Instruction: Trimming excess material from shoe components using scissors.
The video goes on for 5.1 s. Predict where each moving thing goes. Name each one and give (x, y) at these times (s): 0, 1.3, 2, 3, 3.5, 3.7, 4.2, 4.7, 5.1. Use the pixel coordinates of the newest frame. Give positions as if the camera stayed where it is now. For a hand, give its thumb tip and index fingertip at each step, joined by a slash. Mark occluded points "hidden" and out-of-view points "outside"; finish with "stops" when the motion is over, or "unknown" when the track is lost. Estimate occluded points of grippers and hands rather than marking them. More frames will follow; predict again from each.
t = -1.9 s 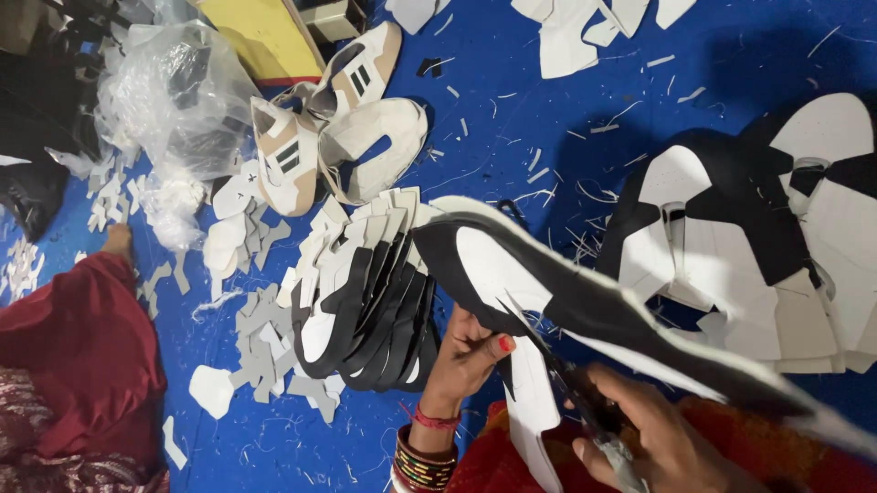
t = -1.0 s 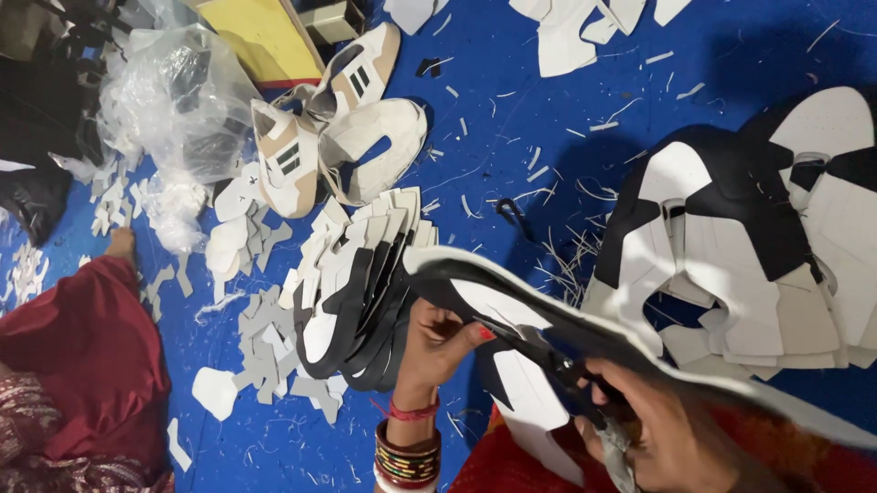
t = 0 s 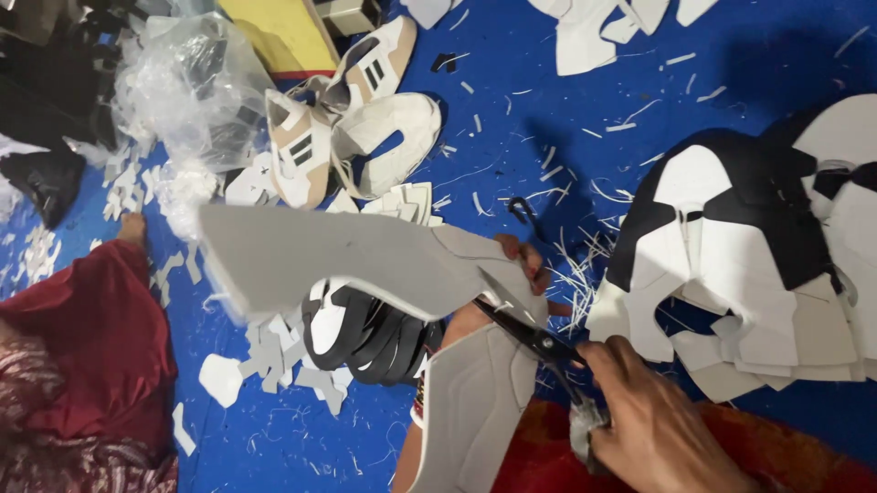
black-handled scissors: (545, 346) (559, 349) (550, 370) (563, 372) hidden hidden hidden hidden (571, 344)
black and white shoe upper: (445, 288) (423, 374) (413, 407) (419, 387) (603, 324) (603, 326) (585, 309) (564, 320) (600, 352)
left hand: (497, 271)/(512, 259) (494, 289)/(508, 292) (471, 297)/(470, 303) (489, 304)/(483, 304) (507, 298)/(502, 264) (512, 304)/(506, 270) (502, 292)/(486, 261) (490, 284)/(482, 254) (520, 304)/(514, 273)
right hand: (607, 423)/(592, 351) (624, 423)/(601, 345) (632, 449)/(600, 358) (633, 438)/(603, 368) unknown

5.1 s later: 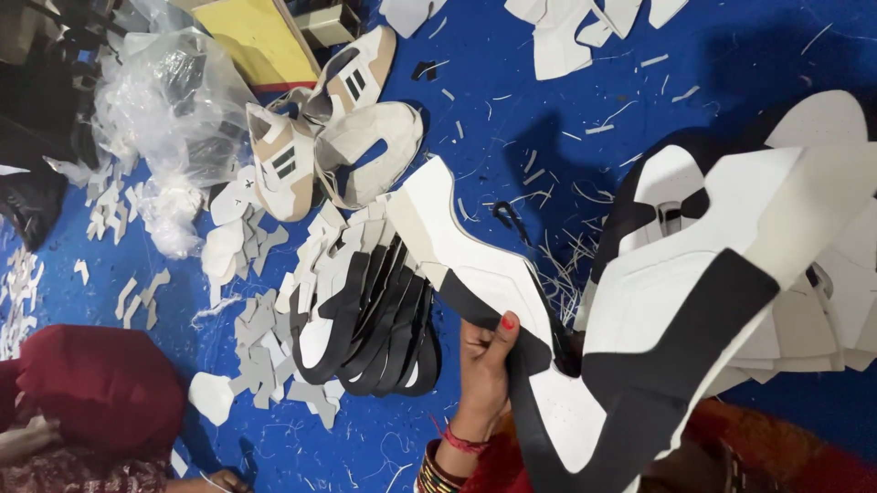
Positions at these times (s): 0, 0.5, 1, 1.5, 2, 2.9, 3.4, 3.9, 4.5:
black-handled scissors: (566, 349) (600, 348) (652, 346) (674, 307) (761, 233) (742, 322) (805, 311) (635, 384) (599, 392)
black and white shoe upper: (589, 363) (566, 352) (550, 305) (570, 292) (261, 282) (327, 296) stops
black and white shoe upper: (671, 205) (671, 205) (671, 205) (671, 205) (671, 205) (592, 376) (582, 331) (504, 258) (530, 264)
left hand: (509, 316)/(502, 284) (502, 315)/(499, 289) (486, 297)/(470, 272) (570, 357)/(587, 361) (276, 354)/(282, 306) (482, 327)/(528, 293) (500, 301)/(478, 255) (493, 329)/(474, 286) (507, 333)/(493, 296)
right hand: (691, 459)/(679, 415) outside/(636, 456) (613, 417)/(617, 376) (634, 346)/(631, 336) (718, 284)/(782, 242) (705, 369)/(718, 345) (740, 357)/(749, 342) (633, 432)/(648, 376) (618, 449)/(601, 404)

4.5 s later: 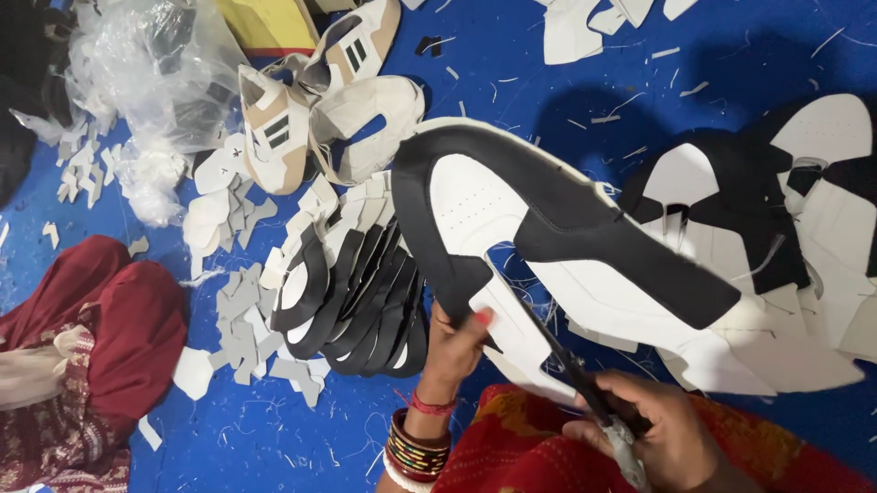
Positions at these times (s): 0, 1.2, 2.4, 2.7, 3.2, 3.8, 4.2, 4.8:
black-handled scissors: (575, 377) (574, 353) (544, 237) (551, 258) (549, 281) (559, 279) hidden hidden
black and white shoe upper: (521, 246) (573, 318) (403, 263) (417, 253) (372, 299) (345, 320) (520, 223) (560, 256)
left hand: (491, 314)/(480, 277) (517, 322)/(513, 288) (434, 163)/(482, 148) (466, 200)/(476, 181) (451, 224)/(458, 143) (427, 214)/(447, 207) (452, 199)/(448, 154) (492, 219)/(462, 163)
right hand: (589, 431)/(576, 389) (588, 425)/(593, 346) (631, 315)/(603, 231) (634, 346)/(609, 246) (646, 352)/(604, 266) (636, 339)/(606, 266) (596, 331)/(587, 281) (650, 270)/(609, 260)

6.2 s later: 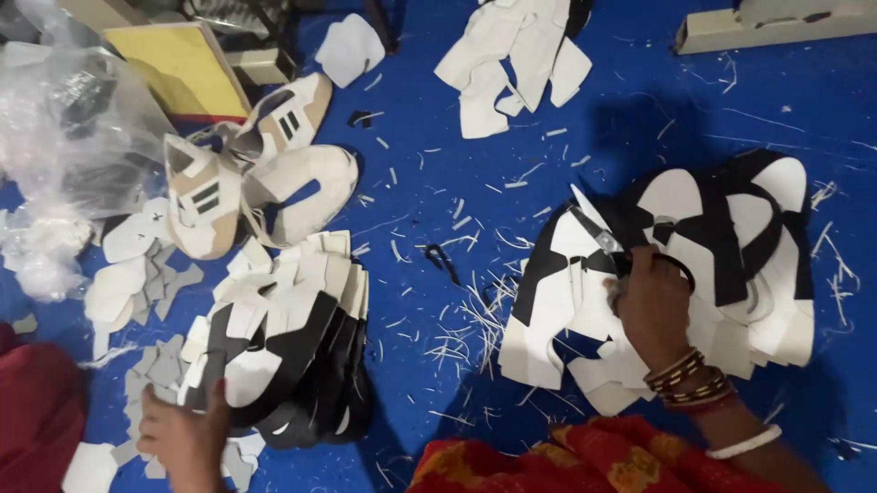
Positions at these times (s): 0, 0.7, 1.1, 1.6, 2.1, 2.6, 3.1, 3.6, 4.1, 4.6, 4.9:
black-handled scissors: (610, 249) (609, 307) (550, 326) (669, 253) (549, 365) (498, 380) (502, 373) (500, 382) (493, 376) (489, 376) (501, 406)
black and white shoe upper: (569, 274) (503, 383) (481, 352) (479, 324) (416, 266) (424, 274) (421, 272) (414, 259) (472, 294) (497, 329) (520, 338)
left hand: (219, 383)/(145, 387) (453, 326)/(483, 291) (452, 289)/(454, 238) (441, 316)/(431, 270) (419, 326)/(404, 289) (423, 335)/(406, 307) (391, 324)/(383, 298) (394, 316)/(381, 295) (438, 348)/(430, 326) (430, 344)/(421, 315) (436, 352)/(418, 330)
right hand: (609, 283)/(637, 253) (582, 348)/(590, 312) (587, 370)/(565, 318) (591, 298)/(616, 271) (541, 421)/(559, 370) (514, 454)/(510, 396) (523, 435)/(521, 410) (528, 447)/(515, 392) (508, 435)/(497, 383) (508, 441)/(496, 377) (509, 448)/(502, 382)

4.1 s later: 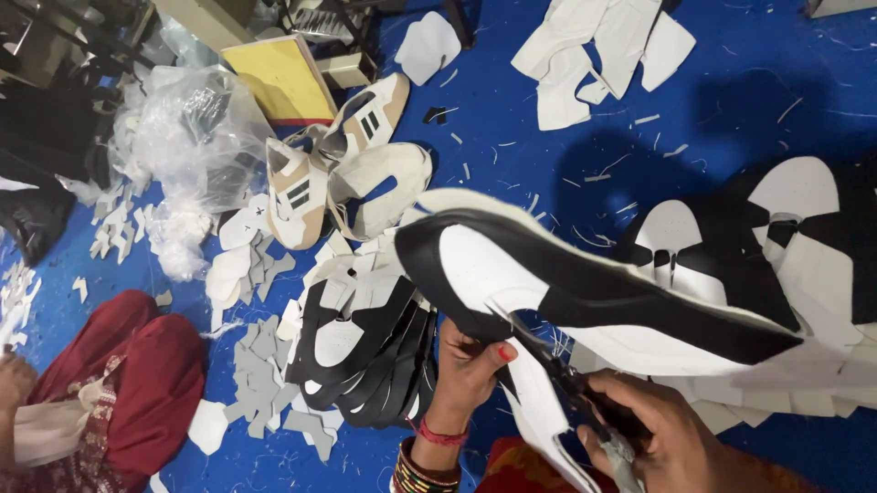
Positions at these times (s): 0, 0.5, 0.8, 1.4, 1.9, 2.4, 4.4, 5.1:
black-handled scissors: (569, 383) (565, 384) (576, 416) (540, 311) (546, 346) (549, 352) hidden (696, 290)
black and white shoe upper: (541, 301) (556, 344) (563, 362) (433, 306) (457, 330) (493, 321) (589, 324) (568, 301)
left hand: (511, 349)/(504, 326) (502, 344)/(495, 315) (507, 353)/(490, 330) (510, 341)/(513, 310) (501, 319)/(484, 281) (509, 317)/(489, 278) (527, 316)/(507, 261) (565, 362)/(567, 330)
right hand: (582, 447)/(573, 391) (582, 453)/(573, 386) (583, 462)/(579, 391) (587, 378)/(565, 318) (624, 431)/(590, 350) (613, 435)/(590, 354) (688, 425)/(661, 408) (691, 360)/(690, 346)

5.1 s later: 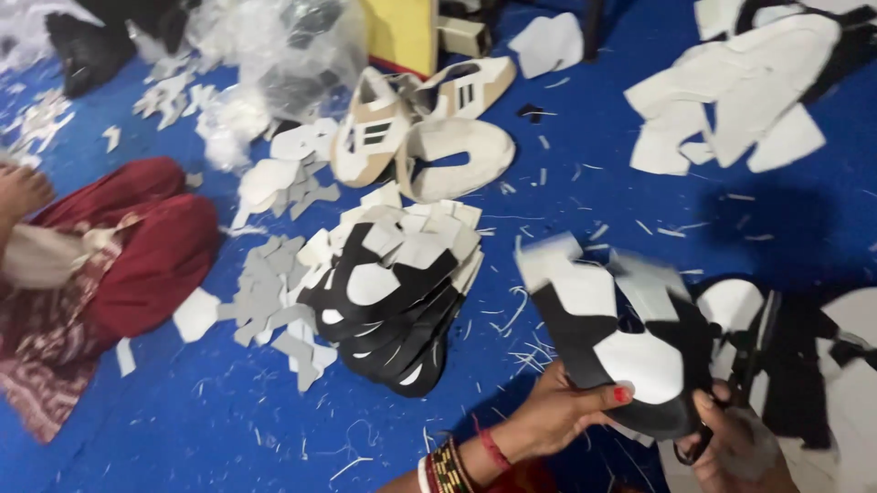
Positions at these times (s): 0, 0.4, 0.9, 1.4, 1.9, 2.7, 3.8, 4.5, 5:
black-handled scissors: (740, 377) (736, 384) (780, 379) outside (790, 425) (850, 415) (634, 440) (628, 426) (617, 428)
black and white shoe upper: (630, 336) (520, 278) (399, 263) (384, 269) stops
black and white shoe upper: (733, 329) (733, 329) (733, 329) (657, 407) (633, 415) (625, 292) (599, 285) (629, 333) (624, 385)
left hand: (624, 392)/(629, 362) (419, 274)/(442, 274) (353, 269)/(320, 252) (593, 331)/(619, 273) (585, 348)/(607, 340) (592, 344)/(599, 304) (549, 327)/(556, 304) (590, 368)/(595, 352) (593, 369)/(593, 323)
right hand: (707, 438)/(710, 425) (698, 405)/(718, 387) (763, 416)/(805, 396) (782, 459)/(838, 447) (738, 465)/(772, 441) (826, 462)/(851, 417) outside/(637, 478) outside/(630, 441) outside/(642, 433)

